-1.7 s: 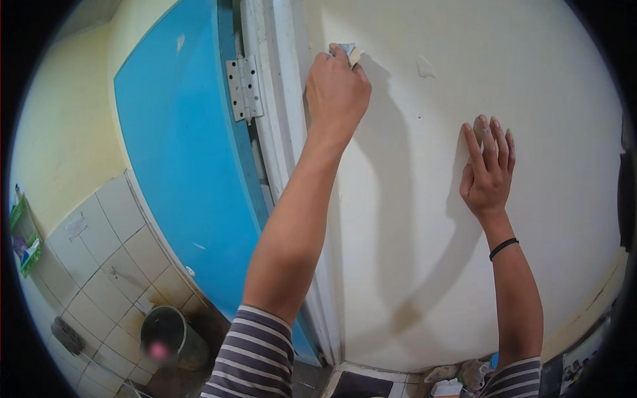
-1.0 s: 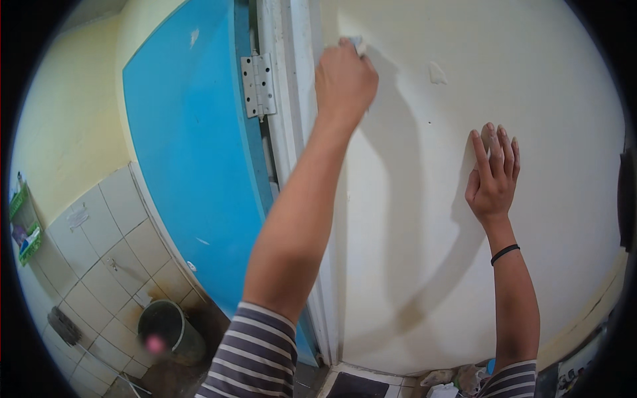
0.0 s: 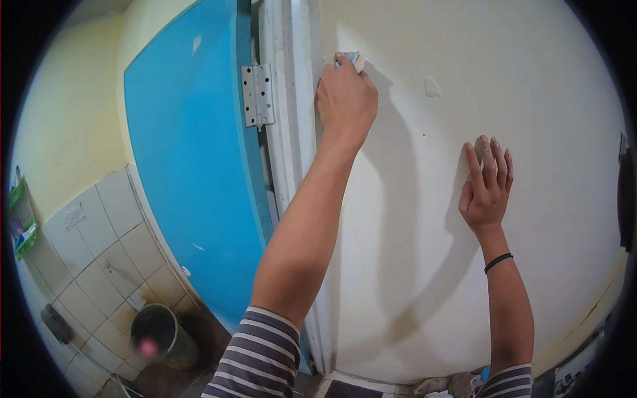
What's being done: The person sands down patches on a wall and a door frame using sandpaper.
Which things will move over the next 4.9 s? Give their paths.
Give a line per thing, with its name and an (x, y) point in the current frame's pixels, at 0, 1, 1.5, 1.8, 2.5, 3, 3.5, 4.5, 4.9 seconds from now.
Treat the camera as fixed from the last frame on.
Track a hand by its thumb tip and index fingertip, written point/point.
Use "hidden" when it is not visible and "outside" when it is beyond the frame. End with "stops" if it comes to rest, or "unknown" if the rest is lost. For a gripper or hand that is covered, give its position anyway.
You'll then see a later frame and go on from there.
folded blue-grey sandpaper: (352, 61) (359, 36) (351, 22) (347, 17) (379, 67) (375, 85) (372, 101) (398, 97) (381, 154)
left hand: (355, 69)/(341, 66) (363, 51)/(350, 42) (359, 39)/(348, 34) (349, 30)/(341, 30) (381, 90)/(372, 62) (374, 91)/(368, 71) (371, 106)/(365, 88) (394, 116)/(394, 85) (373, 169)/(379, 134)
right hand: (479, 180)/(468, 143) (477, 180)/(467, 143) (478, 179)/(467, 142) (476, 179)/(465, 142) (470, 178)/(460, 143) (471, 178)/(461, 145) (468, 178)/(459, 145) (461, 180)/(453, 148) (459, 179)/(454, 147)

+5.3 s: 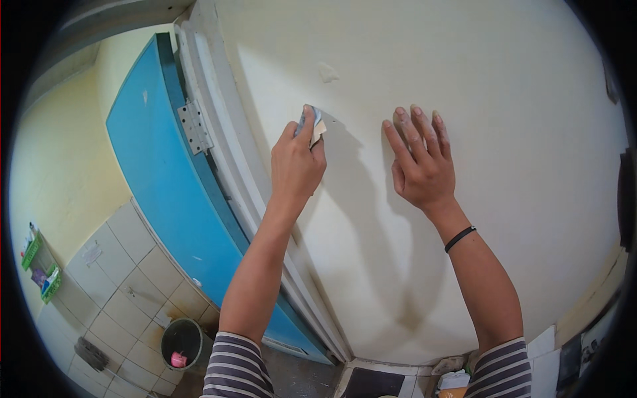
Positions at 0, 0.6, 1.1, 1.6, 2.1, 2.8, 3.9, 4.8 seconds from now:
folded blue-grey sandpaper: (316, 125) (338, 150) (364, 158) (366, 147) (363, 117) (367, 114) (387, 93) (393, 68)
left hand: (315, 148)/(310, 111) (328, 160)/(330, 125) (351, 170)/(353, 132) (356, 162)/(363, 124) (354, 139)/(359, 104) (355, 130)/(359, 94) (375, 105)/(382, 74) (377, 86)/(387, 59)
right hand: (406, 153)/(389, 122) (399, 152)/(387, 123) (398, 151)/(389, 122) (395, 149)/(388, 122) stops

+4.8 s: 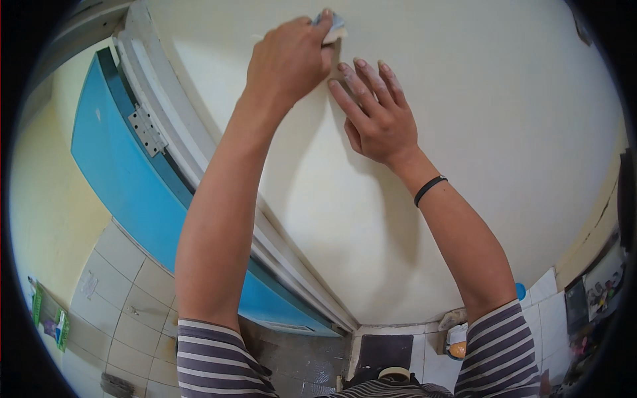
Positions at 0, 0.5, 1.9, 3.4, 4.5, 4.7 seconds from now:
folded blue-grey sandpaper: (334, 27) (337, 36) (358, 242) (369, 224) (367, 236) (366, 224)
left hand: (319, 48)/(327, 19) (322, 55)/(327, 26) (363, 245)/(352, 227) (363, 236)/(358, 203) (362, 245)/(359, 216) (362, 239)/(358, 210)
right hand: (348, 110)/(338, 86) (354, 112)/(338, 86) (378, 97)/(350, 68) (367, 106)/(343, 73) (357, 108)/(337, 78) (360, 109)/(339, 78)

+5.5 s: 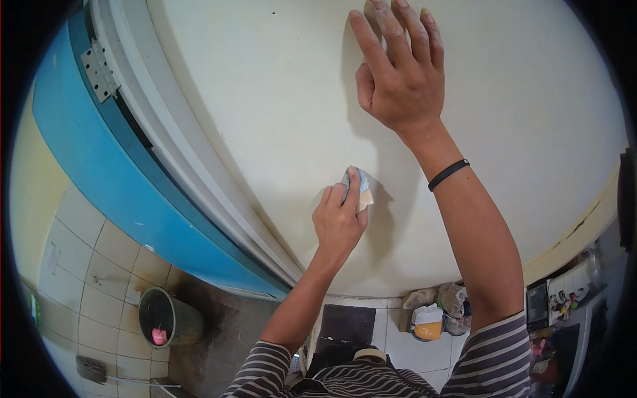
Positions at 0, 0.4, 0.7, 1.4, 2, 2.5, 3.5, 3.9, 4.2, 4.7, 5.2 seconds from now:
folded blue-grey sandpaper: (361, 189) (371, 178) (377, 174) (351, 178) (364, 156) (365, 137) (312, 149) (308, 123) (311, 126) (316, 92) (311, 203)
left hand: (353, 204)/(354, 170) (360, 199)/(365, 160) (366, 198)/(372, 157) (342, 197)/(347, 160) (349, 171)/(358, 129) (349, 160)/(359, 117) (304, 166)/(304, 125) (300, 145)/(299, 99) (304, 138)/(303, 96) (308, 126)/(306, 78) (322, 214)/(299, 166)
right hand: (375, 56)/(359, 15) (372, 55)/(358, 14) (375, 58)/(361, 16) (382, 56)/(353, 14) (372, 61)/(354, 21) (372, 62)/(356, 22) (377, 60)/(356, 20) (393, 61)/(364, 18) (397, 60)/(368, 16) (399, 62)/(374, 20) (382, 99)/(374, 58)

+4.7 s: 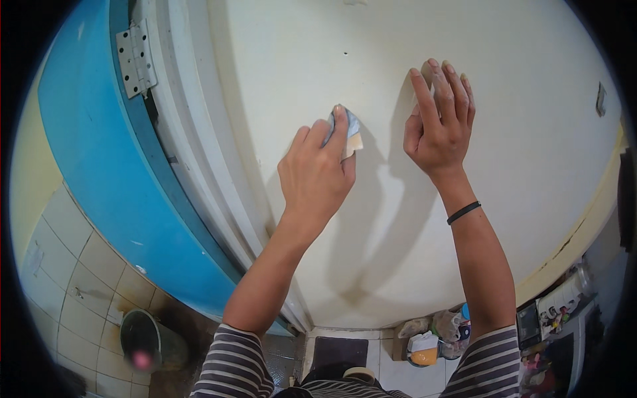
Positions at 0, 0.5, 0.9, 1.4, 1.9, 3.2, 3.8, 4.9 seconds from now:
folded blue-grey sandpaper: (349, 131) (336, 236) (333, 281) (345, 298) (359, 308) (353, 286) (344, 207) (341, 191)
left hand: (337, 162)/(344, 117) (345, 246)/(327, 200) (344, 307)/(302, 254) (338, 316)/(336, 302) (344, 324)/(341, 302) (318, 281)/(312, 259) (266, 209)/(246, 192) (268, 215)/(250, 199)
right hand: (426, 111)/(412, 72) (411, 144)/(410, 108) (348, 281)/(354, 253) (339, 304)/(345, 280) (354, 301)/(350, 287) (344, 288)/(337, 275) (340, 208)/(328, 194) (338, 199)/(328, 184)

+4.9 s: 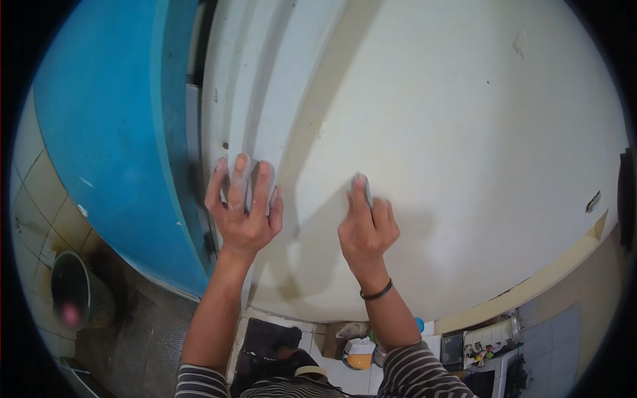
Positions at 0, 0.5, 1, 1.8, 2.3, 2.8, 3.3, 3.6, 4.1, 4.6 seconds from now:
folded blue-grey sandpaper: (366, 191) (358, 200) (333, 180) (336, 172) (342, 180) (351, 174) (332, 171) (328, 164) (350, 166) (345, 173)
left hand: (272, 190)/(263, 165) (277, 190)/(274, 164) (278, 189)/(277, 165) (279, 187)/(286, 165) (285, 192)/(286, 169) (280, 188)/(281, 162) (279, 191)/(283, 167) (277, 188)/(279, 163) (284, 188)/(287, 163) (284, 188)/(288, 163)
right hand: (357, 196)/(359, 179) (347, 199)/(347, 183) (337, 188)/(326, 167) (358, 192)/(336, 164) (351, 192)/(328, 170) (362, 188)/(341, 167) (356, 185)/(330, 165) (354, 180)/(327, 158) (368, 180)/(349, 162) (352, 187)/(331, 163)

